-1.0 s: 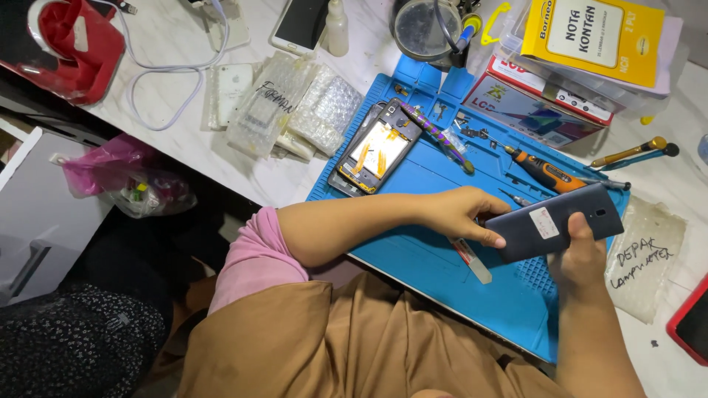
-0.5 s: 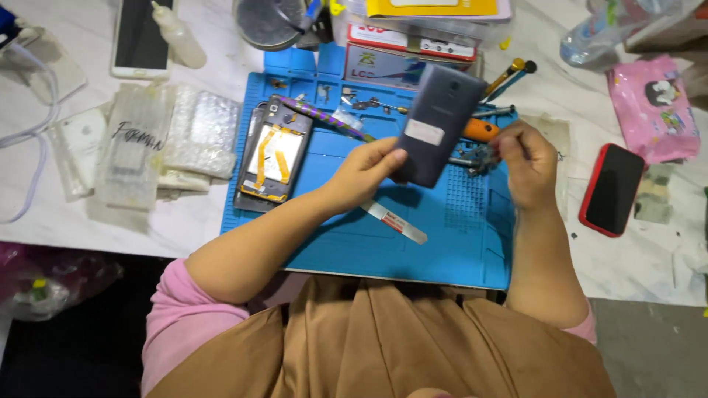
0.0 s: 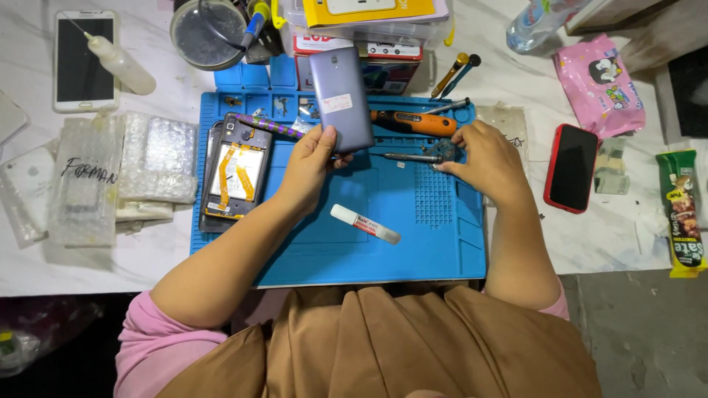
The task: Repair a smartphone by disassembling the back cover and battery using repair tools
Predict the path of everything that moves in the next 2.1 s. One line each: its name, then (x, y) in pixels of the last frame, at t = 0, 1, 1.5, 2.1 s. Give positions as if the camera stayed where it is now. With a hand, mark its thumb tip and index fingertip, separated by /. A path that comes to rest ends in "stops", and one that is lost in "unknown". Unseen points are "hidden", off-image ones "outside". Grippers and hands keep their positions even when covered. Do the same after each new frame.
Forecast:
dark blue smartphone with white sticker: (341, 99) (390, 132) (524, 111) (502, 119)
gray precision screwdriver: (412, 157) (384, 223) (374, 246) (373, 216)
left hand: (332, 127)/(345, 134) (370, 160)/(372, 166) (386, 261)/(388, 231) (367, 224)/(369, 207)
right hand: (445, 171)/(456, 144) (451, 127)/(456, 117) (518, 111)/(526, 91) (487, 130)/(505, 95)

